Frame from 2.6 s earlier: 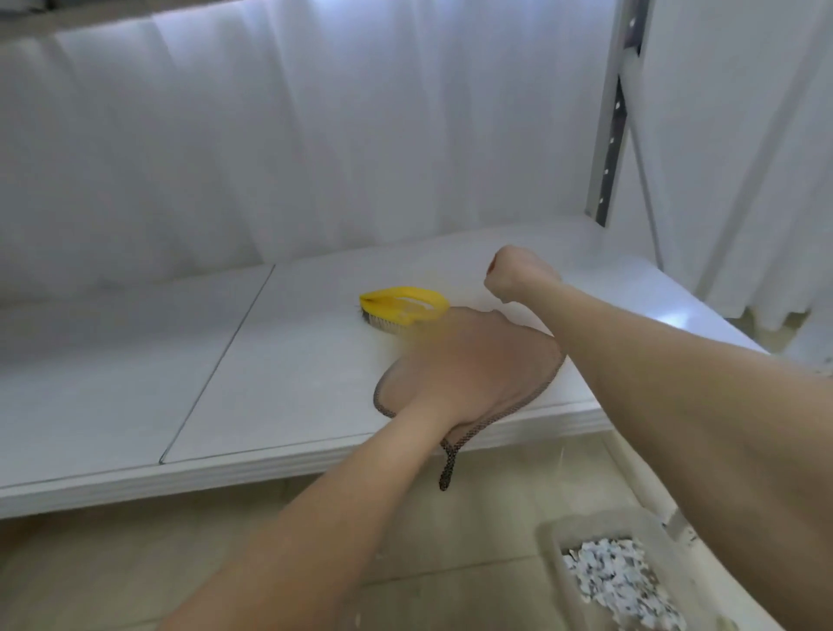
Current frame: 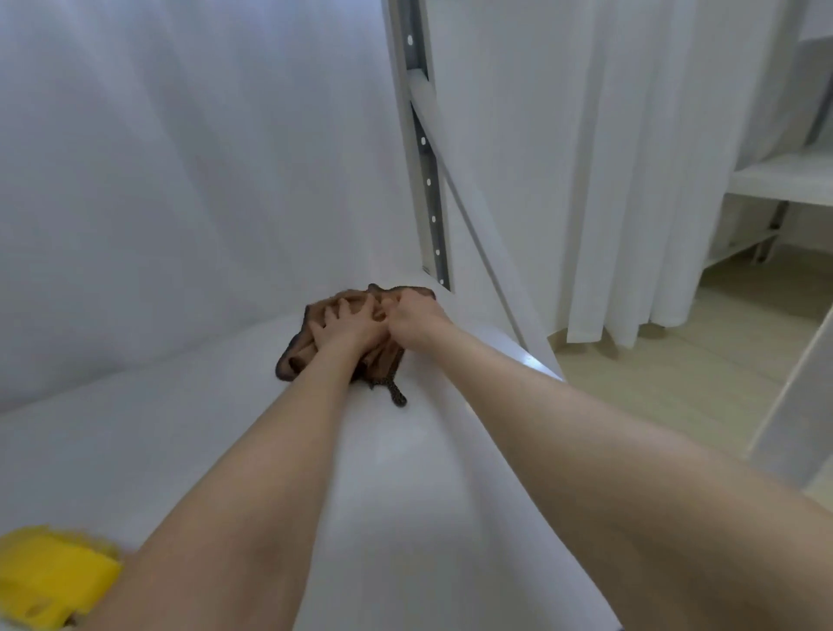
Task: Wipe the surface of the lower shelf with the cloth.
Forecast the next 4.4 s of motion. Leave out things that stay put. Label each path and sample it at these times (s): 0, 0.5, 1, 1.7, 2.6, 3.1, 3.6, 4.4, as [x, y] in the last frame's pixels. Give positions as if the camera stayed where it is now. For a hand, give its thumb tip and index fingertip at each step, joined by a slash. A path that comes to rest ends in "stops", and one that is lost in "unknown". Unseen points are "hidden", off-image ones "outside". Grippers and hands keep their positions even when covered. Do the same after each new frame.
brown cloth with dark trim: [354, 336] [461, 409] [356, 520] outside outside outside [380, 615] outside
yellow scrub brush: [55, 578] [55, 578] [55, 578] [55, 578] outside [281, 467] [449, 472] [497, 504]
right hand: [389, 302]/[396, 306] [437, 343]/[433, 328] [460, 385]/[439, 361] [140, 495]/[215, 436] outside/[32, 530] [396, 418]/[363, 393] [486, 477]/[487, 411] [133, 552]/[140, 480]

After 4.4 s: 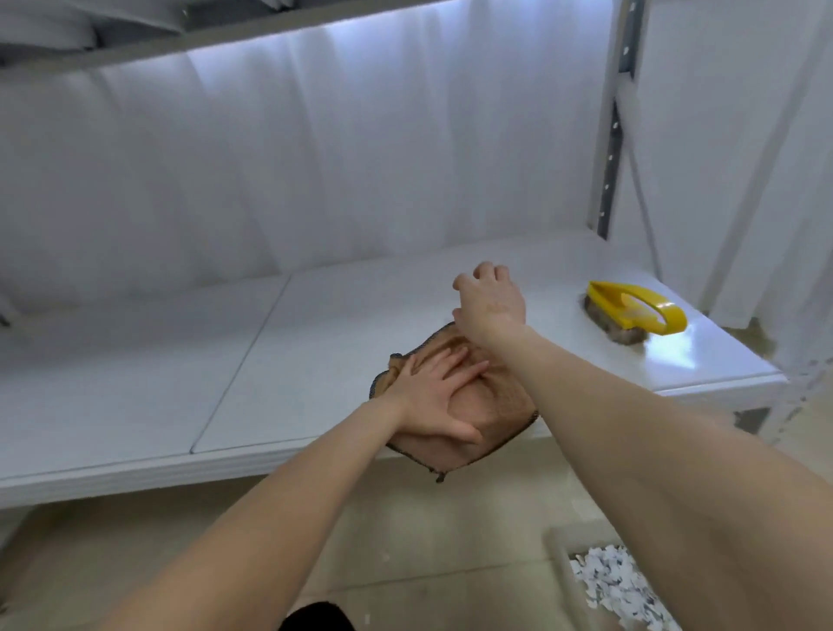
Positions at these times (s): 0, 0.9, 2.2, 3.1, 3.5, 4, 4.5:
brown cloth with dark trim: [458, 398] [215, 454] outside outside outside outside outside
left hand: [479, 434]/[486, 359] [228, 468]/[216, 407] outside outside outside outside outside
right hand: [463, 302]/[460, 280] [192, 419]/[194, 403] outside outside outside outside outside

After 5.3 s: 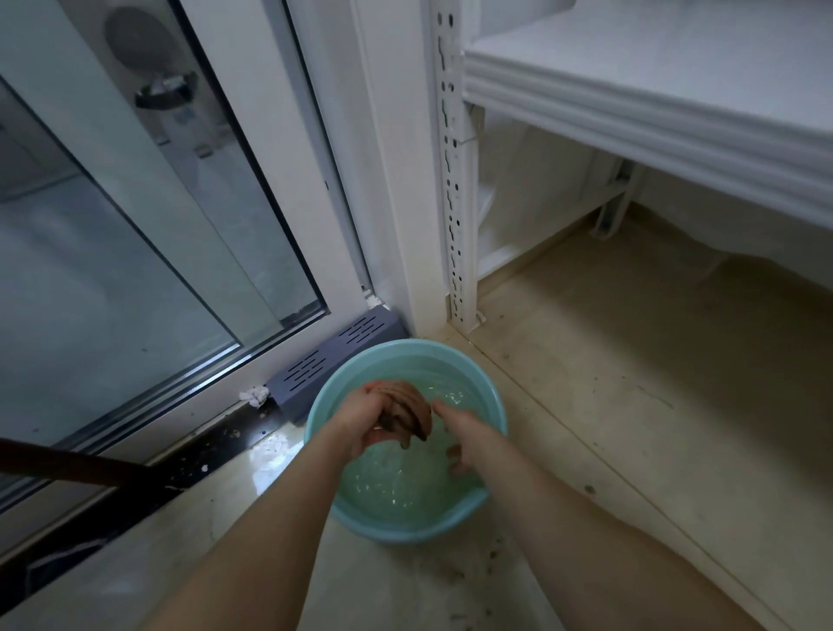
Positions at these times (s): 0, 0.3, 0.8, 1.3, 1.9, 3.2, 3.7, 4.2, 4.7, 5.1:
brown cloth with dark trim: [404, 409] [415, 413] [420, 410] [418, 416] [424, 414] hidden [442, 331] outside hidden hidden
left hand: [391, 421]/[411, 403] [402, 385]/[415, 398] [422, 368]/[431, 370] [419, 362]/[429, 387] [399, 348]/[416, 364] [427, 374]/[435, 375] [432, 295]/[435, 299] outside unknown
right hand: [429, 400]/[433, 427] [399, 379]/[395, 406] [419, 378]/[412, 411] [417, 359]/[416, 421] [421, 365]/[407, 412] [427, 369]/[427, 404] [452, 335]/[448, 316] outside unknown

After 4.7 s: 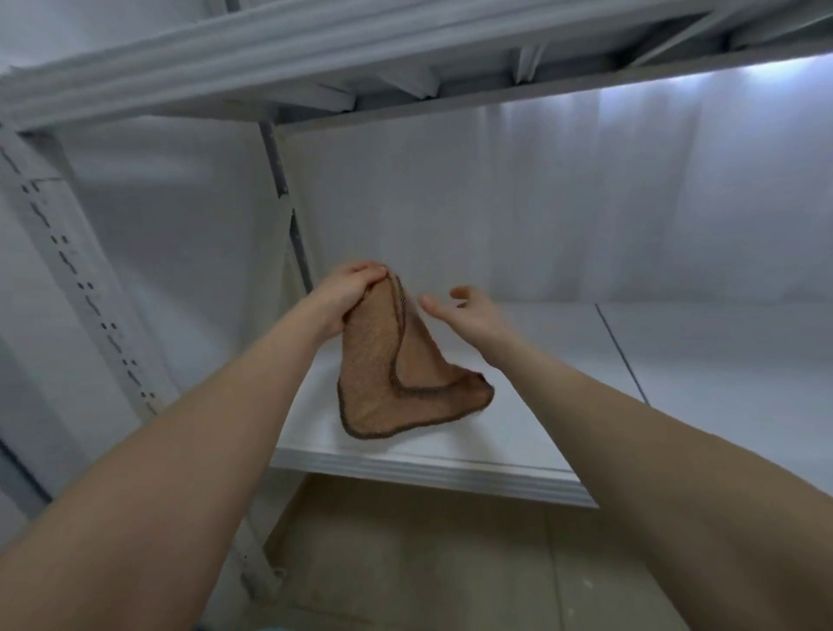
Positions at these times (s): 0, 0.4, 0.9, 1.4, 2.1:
brown cloth with dark trim: [397, 367] [417, 338] [430, 419] [442, 404] [481, 409]
left hand: [387, 272]/[395, 277] [383, 258]/[383, 253] [371, 422]/[379, 418] [390, 388]/[370, 407] [440, 376]/[447, 377]
right hand: [420, 296]/[447, 298] [471, 307]/[460, 304] [481, 431]/[483, 416] [498, 391]/[500, 389] [523, 374]/[520, 368]

